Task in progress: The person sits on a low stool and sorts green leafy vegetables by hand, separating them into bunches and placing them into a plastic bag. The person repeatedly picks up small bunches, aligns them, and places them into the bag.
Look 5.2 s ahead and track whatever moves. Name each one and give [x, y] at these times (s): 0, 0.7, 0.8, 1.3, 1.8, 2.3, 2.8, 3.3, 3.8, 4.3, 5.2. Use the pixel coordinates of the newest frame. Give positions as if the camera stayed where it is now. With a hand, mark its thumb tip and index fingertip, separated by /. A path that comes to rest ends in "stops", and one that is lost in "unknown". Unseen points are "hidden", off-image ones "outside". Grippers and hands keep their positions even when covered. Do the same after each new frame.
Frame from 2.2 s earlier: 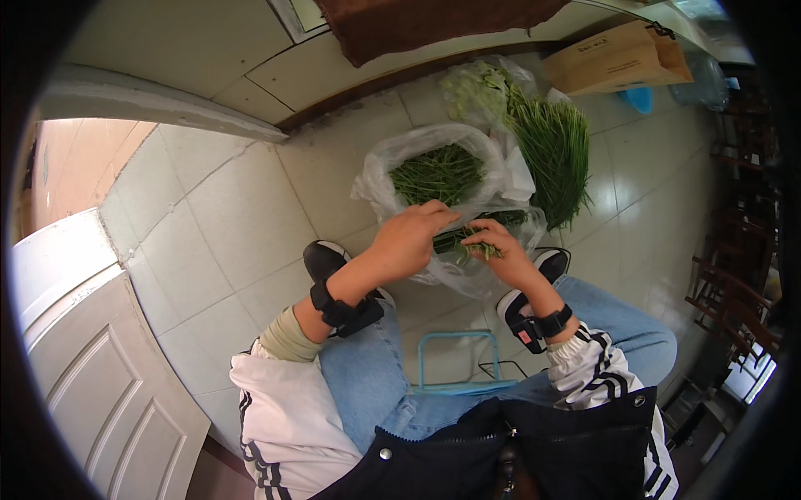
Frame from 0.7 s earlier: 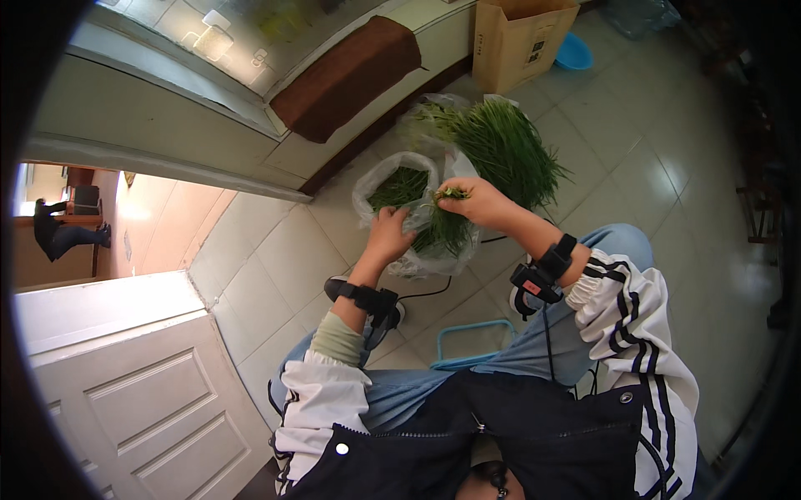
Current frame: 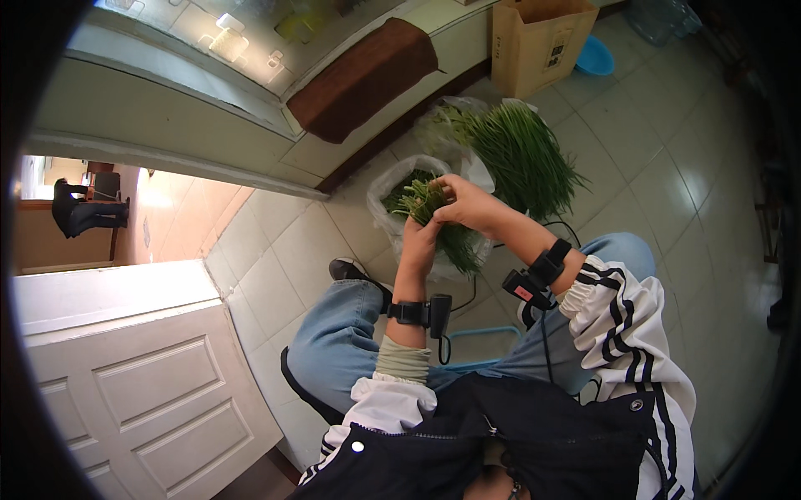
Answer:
bunch of green chives: [434, 217] [408, 202] [406, 202] [387, 209] [388, 195] [386, 190] [378, 188] [388, 189] [390, 188] [392, 189] [383, 192]
single chive stalk: hidden hidden [423, 179] [437, 176] [410, 184] [410, 182] [424, 187] [424, 190] [427, 190] [435, 193] [423, 196]
left hand: [443, 212]/[441, 196] [416, 189]/[419, 180] [412, 190]/[418, 183] [395, 193]/[399, 185] [400, 182]/[398, 177] [398, 176]/[397, 174] [386, 173]/[387, 172] [397, 175]/[395, 173] [405, 176]/[402, 176] [408, 184]/[406, 182] [398, 181]/[395, 178]
right hand: [435, 212]/[430, 190] [416, 165]/[419, 167] [419, 156]/[422, 159] [437, 145]/[442, 149] [408, 166]/[410, 173] [405, 179]/[408, 174] [414, 176]/[416, 170] [412, 180]/[415, 175] [412, 184]/[418, 183] [419, 181]/[422, 187] [408, 179]/[411, 185]

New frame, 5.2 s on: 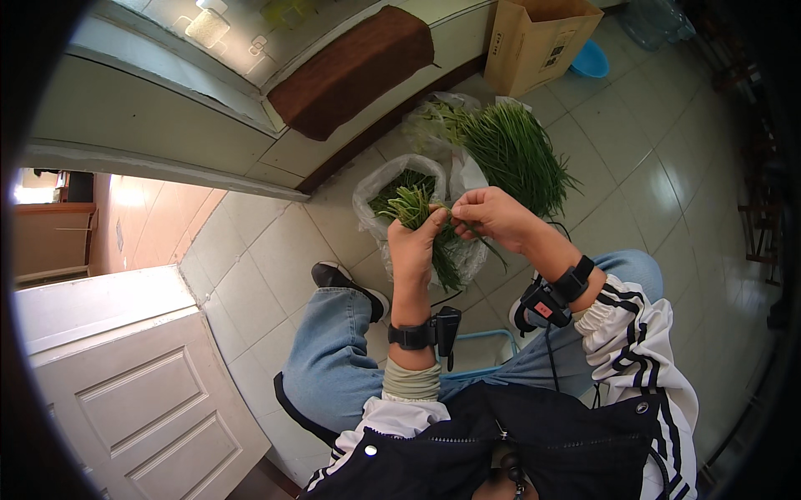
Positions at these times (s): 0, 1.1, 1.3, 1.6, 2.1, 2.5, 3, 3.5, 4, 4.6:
bunch of green chives: [423, 225] [416, 231] [419, 233] [420, 233] [389, 243] [366, 233] [380, 242] [378, 240] [369, 240] [349, 253]
single chive stalk: [474, 231] [474, 232] [468, 232] [466, 234] [482, 237] [485, 224] [477, 220] [455, 217] [411, 221] [419, 197]
left hand: [443, 212]/[437, 207] [434, 216]/[428, 211] [437, 217]/[432, 212] [438, 222]/[435, 219] [399, 218]/[395, 215] [360, 204]/[355, 200] [375, 212]/[370, 209] [386, 220]/[378, 205] [383, 233]/[380, 217] [353, 234]/[351, 225]
right hand: [455, 209]/[457, 215] [452, 212]/[454, 218] [447, 213]/[449, 218] [448, 219]/[451, 226] [456, 221]/[463, 229] [460, 203]/[463, 212] [456, 198]/[458, 206] [434, 200]/[436, 205] [372, 211]/[368, 206] [386, 141]/[379, 145]

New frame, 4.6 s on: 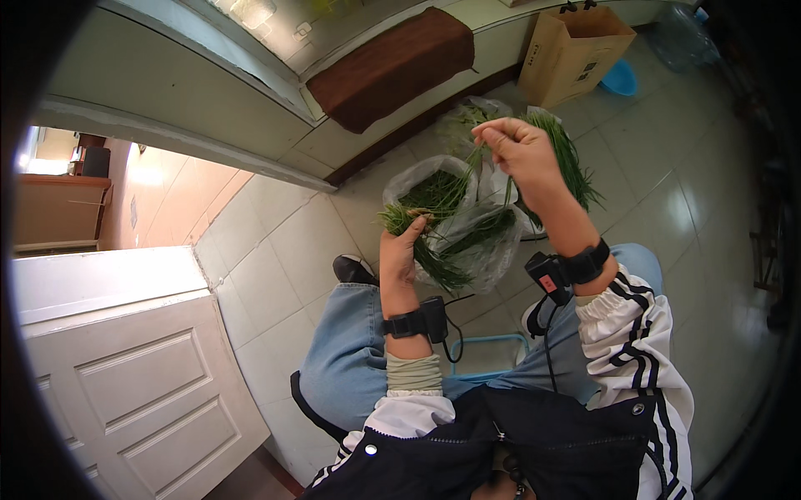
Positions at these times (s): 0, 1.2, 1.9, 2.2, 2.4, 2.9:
bunch of green chives: [416, 237] [424, 219] [429, 219] [428, 219] [429, 219] [418, 217]
single chive stalk: [462, 177] [461, 212] [468, 211] [469, 211] [469, 211] [477, 205]
left hand: [423, 219]/[418, 210] [439, 201]/[437, 200] [445, 199]/[441, 197] [445, 201]/[442, 199] [445, 203]/[444, 201] [426, 192]/[423, 192]
right hand: [483, 134]/[475, 136] [449, 206]/[450, 203] [455, 203]/[460, 205] [457, 204]/[459, 207] [460, 202]/[461, 210] [466, 195]/[465, 205]

